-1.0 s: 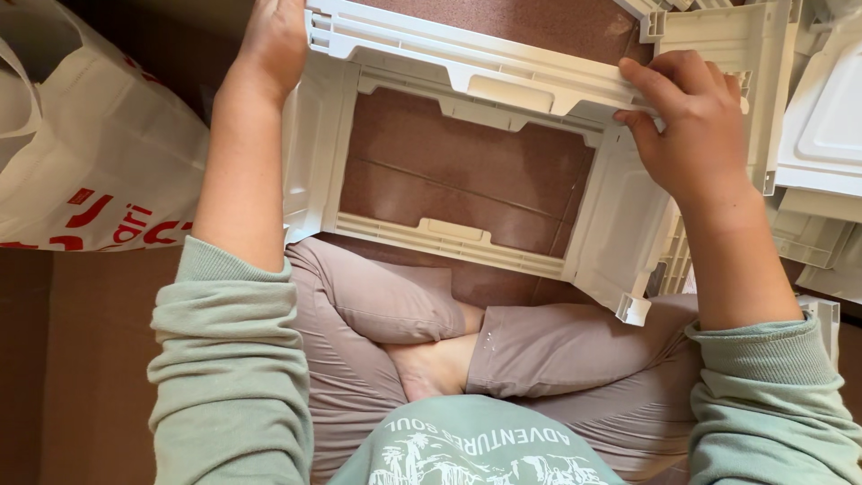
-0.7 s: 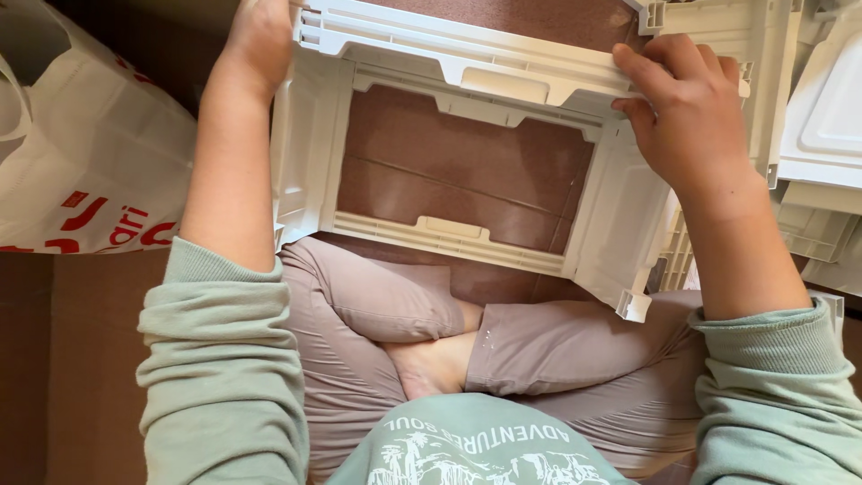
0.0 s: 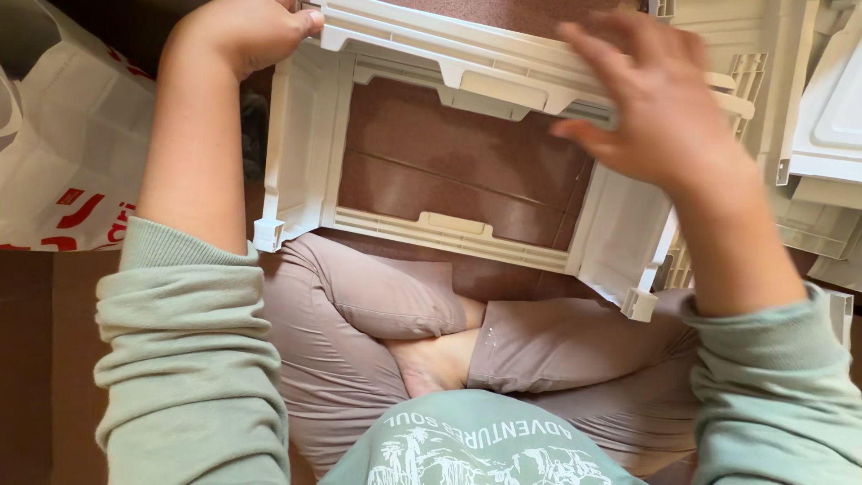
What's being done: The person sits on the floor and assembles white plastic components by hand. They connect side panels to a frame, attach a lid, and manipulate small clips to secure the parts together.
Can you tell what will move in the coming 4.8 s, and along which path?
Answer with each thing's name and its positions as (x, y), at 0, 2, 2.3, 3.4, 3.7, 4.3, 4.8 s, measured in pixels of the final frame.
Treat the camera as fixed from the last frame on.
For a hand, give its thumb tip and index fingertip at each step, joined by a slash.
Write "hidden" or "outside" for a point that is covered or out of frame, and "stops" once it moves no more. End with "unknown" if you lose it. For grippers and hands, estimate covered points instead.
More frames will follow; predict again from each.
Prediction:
white plastic frame assembly: (469, 141) (485, 131) (487, 130) (488, 109) stops
left hand: (317, 15)/(308, 25) outside/(320, 2) outside/(318, 6) (321, 59)/outside (316, 51)/outside (320, 48)/outside (296, 18)/outside
right hand: (563, 128)/(568, 34) (437, 44)/(391, 20) (436, 41)/(389, 20) (392, 65)/(369, 11) (383, 42)/(363, 3) (390, 33)/(363, 8) (395, 34)/(358, 11)

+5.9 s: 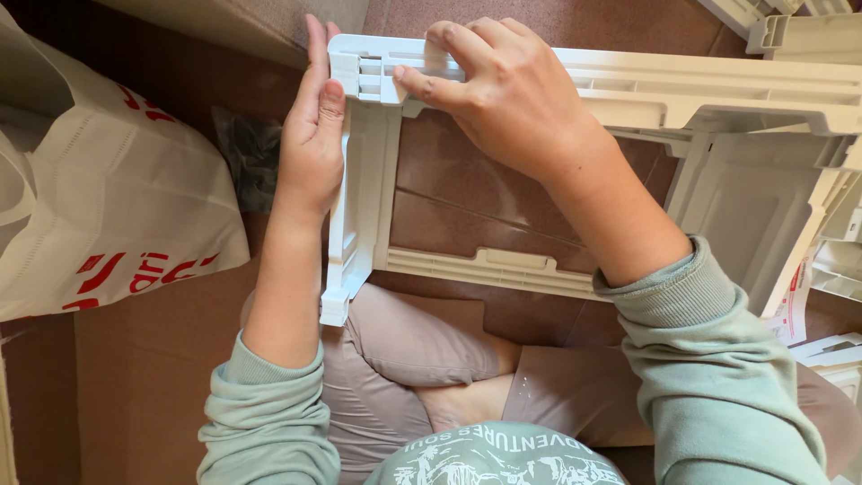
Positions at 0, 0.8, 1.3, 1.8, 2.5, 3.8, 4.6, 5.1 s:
left hand: (336, 85)/(314, 30) (368, 100)/(325, 30) (364, 107)/(331, 27) (361, 110)/(338, 35) (362, 107)/(336, 36) (348, 101)/(341, 46) (355, 95)/(338, 40) (359, 105)/(342, 41)
right hand: (450, 88)/(404, 83) (443, 96)/(401, 81) (432, 100)/(403, 80) (412, 113)/(393, 66) (410, 112)/(384, 49) (443, 96)/(418, 76) (446, 94)/(411, 83) (435, 105)/(405, 85)

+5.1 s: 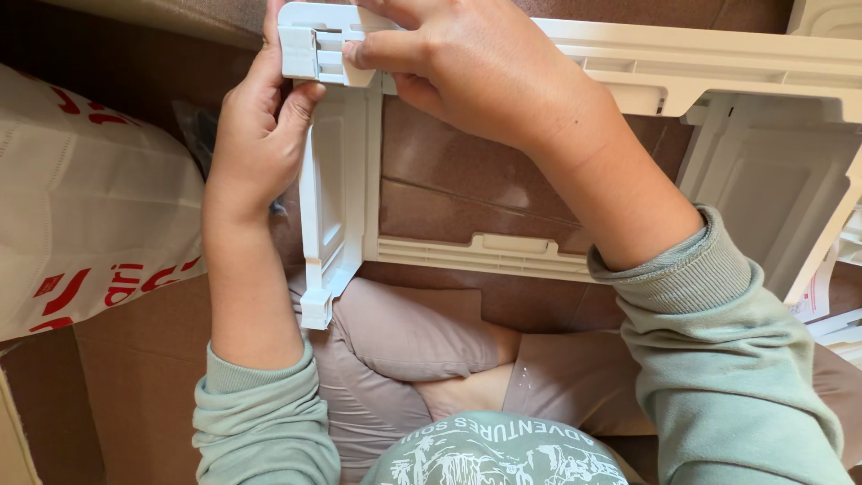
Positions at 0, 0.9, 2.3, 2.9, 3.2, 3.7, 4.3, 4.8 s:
white plastic frame assembly: (550, 155) (545, 153) (545, 152) (530, 150) (512, 138) (533, 155) (517, 151) (521, 148)
left hand: (321, 85)/(293, 11) (336, 82)/(300, 11) (312, 76)/outside (320, 76)/outside (653, 141)/(750, 14) (779, 108)/outside (777, 104)/outside (778, 105)/outside
right hand: (401, 82)/(363, 60) (380, 97)/(387, 60) (355, 96)/(315, 22) outside (854, 89)/outside (831, 106)/outside (851, 101)/outside (844, 94)/outside

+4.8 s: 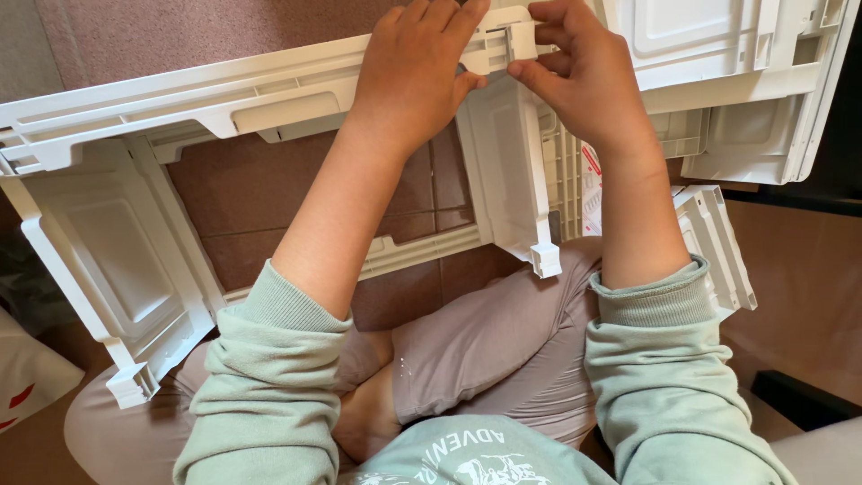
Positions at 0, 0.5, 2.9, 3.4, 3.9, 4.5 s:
right hand: (514, 65)/(537, 12) (524, 58)/outside (529, 50)/(532, 45) (543, 37)/(530, 34) (540, 41)/(523, 20) (527, 41)/(522, 15)

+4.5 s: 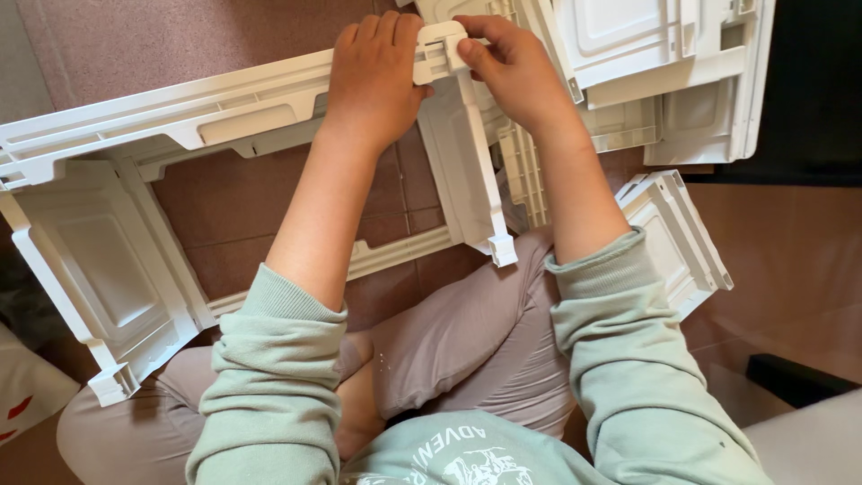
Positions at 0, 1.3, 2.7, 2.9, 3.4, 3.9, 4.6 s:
white plastic frame assembly: (263, 182) (281, 209) stops
white plastic side panel: (620, 27) (660, 12) (238, 350) (214, 358) (192, 392) (230, 407) (274, 365)
left hand: (430, 86)/(418, 32) (438, 128)/(424, 49) (244, 453)/(188, 401) (234, 471)/(192, 418) (188, 473)/(166, 419) outside/(189, 389) outside/(195, 377)
right hand: (461, 45)/(456, 24) (722, 1)/outside (453, 331)/(449, 303) (433, 334)/(427, 309) (392, 362)/(389, 327) (377, 377)/(363, 332) (350, 457)/(317, 408)

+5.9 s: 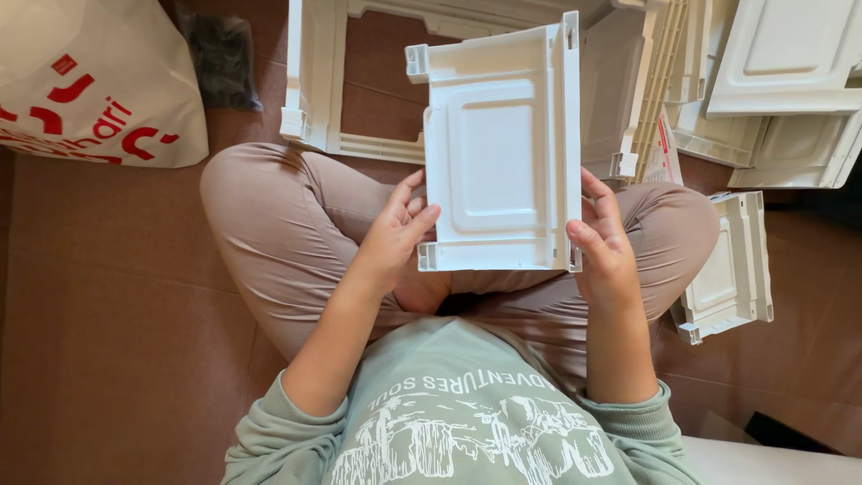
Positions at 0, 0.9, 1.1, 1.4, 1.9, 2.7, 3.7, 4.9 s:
white plastic side panel: (498, 155) (212, 32) (217, 0) outside outside (251, 8) (246, 39) (256, 48)
left hand: (435, 208)/(434, 172) (154, 14)/outside outside outside outside outside (297, 128)/(261, 96) (279, 131)/(269, 108)
right hand: (573, 227)/(576, 175) (483, 151)/(478, 112) (469, 128)/(462, 92) (460, 120)/(453, 87) (465, 119)/(458, 89) (366, 92)/(354, 79) (288, 46)/(298, 49) (294, 52)/(297, 46)

